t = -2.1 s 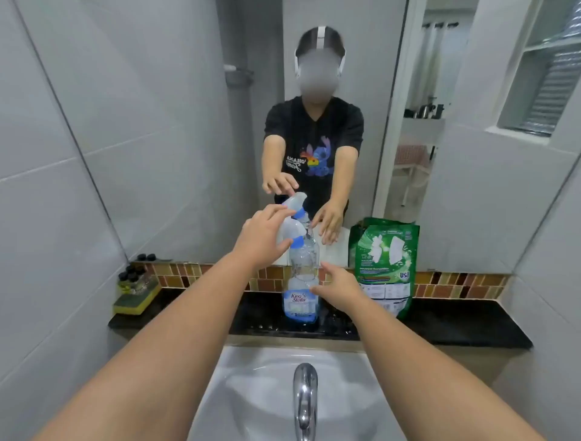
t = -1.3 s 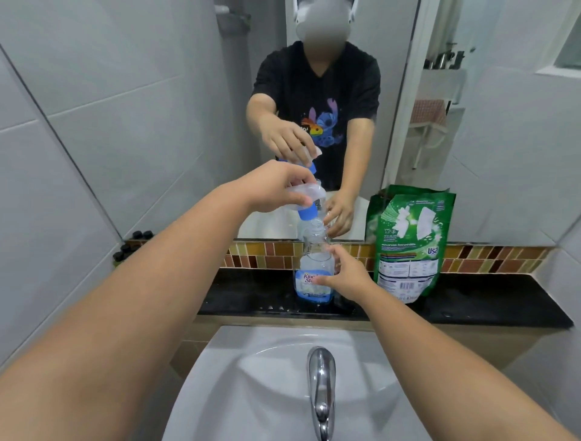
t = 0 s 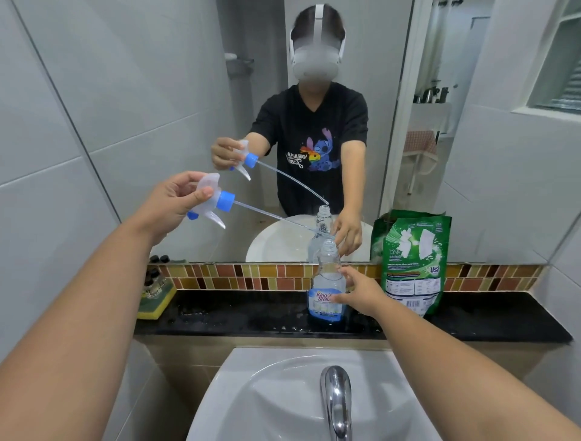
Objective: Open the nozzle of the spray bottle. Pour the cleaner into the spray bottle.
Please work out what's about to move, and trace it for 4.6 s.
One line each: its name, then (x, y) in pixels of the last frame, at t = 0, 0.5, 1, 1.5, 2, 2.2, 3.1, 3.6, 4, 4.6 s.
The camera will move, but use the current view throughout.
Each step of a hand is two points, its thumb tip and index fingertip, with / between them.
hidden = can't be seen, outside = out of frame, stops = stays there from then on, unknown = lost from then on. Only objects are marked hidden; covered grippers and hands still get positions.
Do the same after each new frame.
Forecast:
white and blue spray nozzle with tube: (211, 197) (222, 278) (283, 373) (290, 376) (302, 378) stops
green cleaner refill pouch: (414, 266) (414, 266) (414, 266) (412, 264) (407, 264) (402, 260) (388, 221) (378, 208) (371, 202) (365, 193)
left hand: (211, 188)/(218, 182) (217, 269)/(224, 261) (283, 362)/(283, 363) (290, 368)/(279, 358) (300, 366)/(290, 362) (297, 363)/(290, 359) (338, 275)/(320, 249) (343, 271)/(318, 248) (341, 274)/(319, 251) (340, 275)/(320, 252)
right hand: (331, 299)/(336, 271) (359, 301)/(365, 276) (424, 306)/(429, 292) (433, 286)/(449, 272) (433, 281)/(427, 281) (433, 277)/(425, 275) (420, 198)/(412, 196) (399, 175)/(395, 177) (383, 162)/(381, 163) (368, 152)/(370, 154)

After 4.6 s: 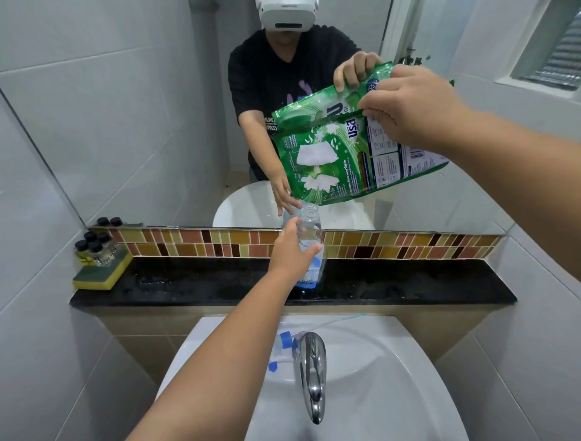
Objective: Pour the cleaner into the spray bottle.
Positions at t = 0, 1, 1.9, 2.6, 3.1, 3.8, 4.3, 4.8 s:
green cleaner refill pouch: (358, 153) (349, 153) (348, 154) (344, 153) (340, 152) (349, 149) (353, 139) (355, 138)
left hand: (320, 242)/(300, 218) (319, 244)/(300, 219) (285, 187)/(282, 177) (294, 188)/(296, 185) (292, 191)/(295, 188) (290, 188)/(294, 185) (294, 185)/(297, 184) (295, 184)/(300, 183)
right hand: (369, 102)/(369, 107) (354, 99)/(354, 105) (355, 100)/(357, 106) (351, 95)/(353, 104) (345, 99)/(348, 102) (392, 107)/(444, 60) (415, 114)/(420, 102) (433, 101)/(431, 99)

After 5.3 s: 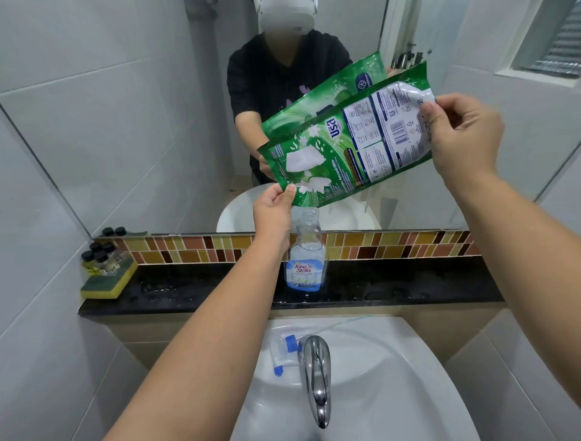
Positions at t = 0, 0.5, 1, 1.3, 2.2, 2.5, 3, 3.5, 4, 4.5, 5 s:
green cleaner refill pouch: (350, 139) (349, 139) (347, 138) (346, 137) (347, 138) (345, 140) (345, 141) (345, 139) (345, 137) (345, 138) (368, 158)
left hand: (292, 188)/(296, 188) (292, 188)/(297, 186) (291, 188)/(295, 186) (291, 187)/(295, 185) (293, 190)/(291, 190) (291, 194)/(286, 190) (290, 195)/(284, 189) (289, 194)/(280, 188) (290, 192)/(283, 186) (290, 192)/(282, 186) (295, 181)/(293, 172)
right hand: (428, 103)/(421, 107) (429, 101)/(422, 106) (425, 101)/(418, 106) (427, 99)/(419, 105) (431, 101)/(422, 106) (428, 103)/(419, 110) (429, 103)/(419, 110) (430, 100)/(420, 109) (431, 97)/(421, 106) (431, 97)/(421, 107) (453, 140)/(442, 145)

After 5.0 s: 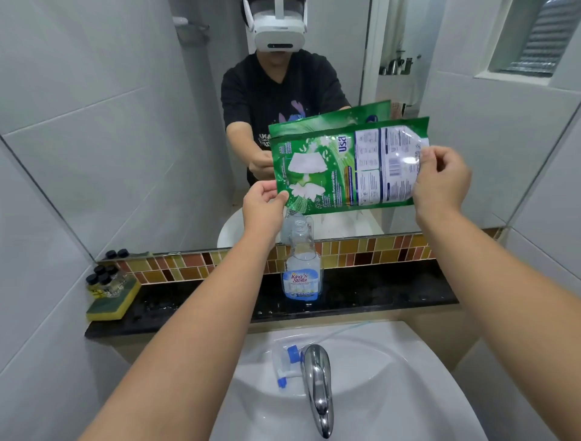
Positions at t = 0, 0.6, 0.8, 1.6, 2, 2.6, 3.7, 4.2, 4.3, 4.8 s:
green cleaner refill pouch: (350, 168) (370, 212) (379, 236) (423, 226) (419, 208) (385, 166) (340, 162) (334, 154) (332, 154) (328, 151)
left hand: (284, 194)/(281, 187) (336, 175)/(318, 177) (365, 178)/(352, 174) (387, 164)/(366, 174) (370, 187)/(361, 188) (321, 176)/(315, 181) (293, 201)/(294, 197) (289, 199)/(290, 195) (287, 200)/(288, 195) (286, 198)/(285, 190)
right hand: (429, 146)/(419, 152) (404, 250)/(398, 248) (394, 286)/(388, 281) (440, 294)/(434, 276) (461, 261)/(459, 247) (434, 192)/(445, 182) (406, 151)/(405, 148) (405, 141)/(409, 150) (400, 139)/(405, 151) (396, 135)/(400, 143)

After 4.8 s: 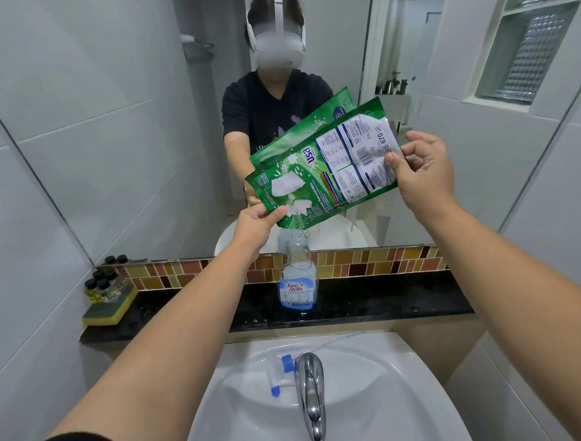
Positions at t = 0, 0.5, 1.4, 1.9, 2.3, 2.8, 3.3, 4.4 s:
green cleaner refill pouch: (325, 166) (324, 162) (329, 158) (329, 160) (328, 160) (327, 160) (327, 160) (338, 182)
left hand: (284, 208)/(283, 200) (285, 205)/(284, 200) (287, 199)/(286, 198) (288, 202)/(286, 206) (286, 199)/(285, 209) (286, 199)/(285, 208) (287, 199)/(285, 209) (288, 204)/(286, 215)
right hand: (387, 153)/(392, 160) (390, 150)/(391, 159) (395, 148)/(398, 155) (393, 151)/(395, 157) (392, 152)/(394, 158) (392, 150)/(396, 158) (393, 149)/(397, 157) (403, 184)/(403, 193)

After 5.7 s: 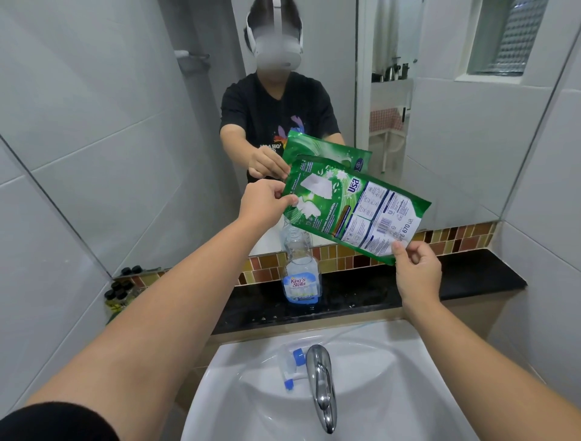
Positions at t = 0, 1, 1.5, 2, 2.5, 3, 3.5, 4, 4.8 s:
green cleaner refill pouch: (354, 208) (350, 187) (325, 172) (315, 169) (309, 165) (308, 159) stops
left hand: (298, 197)/(283, 206) (291, 190)/(274, 202) (284, 206)/(274, 221) (281, 209)/(271, 222) (279, 208)/(270, 223) (278, 206)/(273, 215) (280, 204)/(275, 215) (281, 203)/(274, 217) (281, 203)/(276, 212)
right hand: (396, 242)/(397, 248) (408, 206)/(403, 211) (380, 170)/(380, 165) (370, 165)/(370, 160) (363, 157)/(362, 154) (363, 150)/(361, 148) (367, 149)/(367, 145) stops

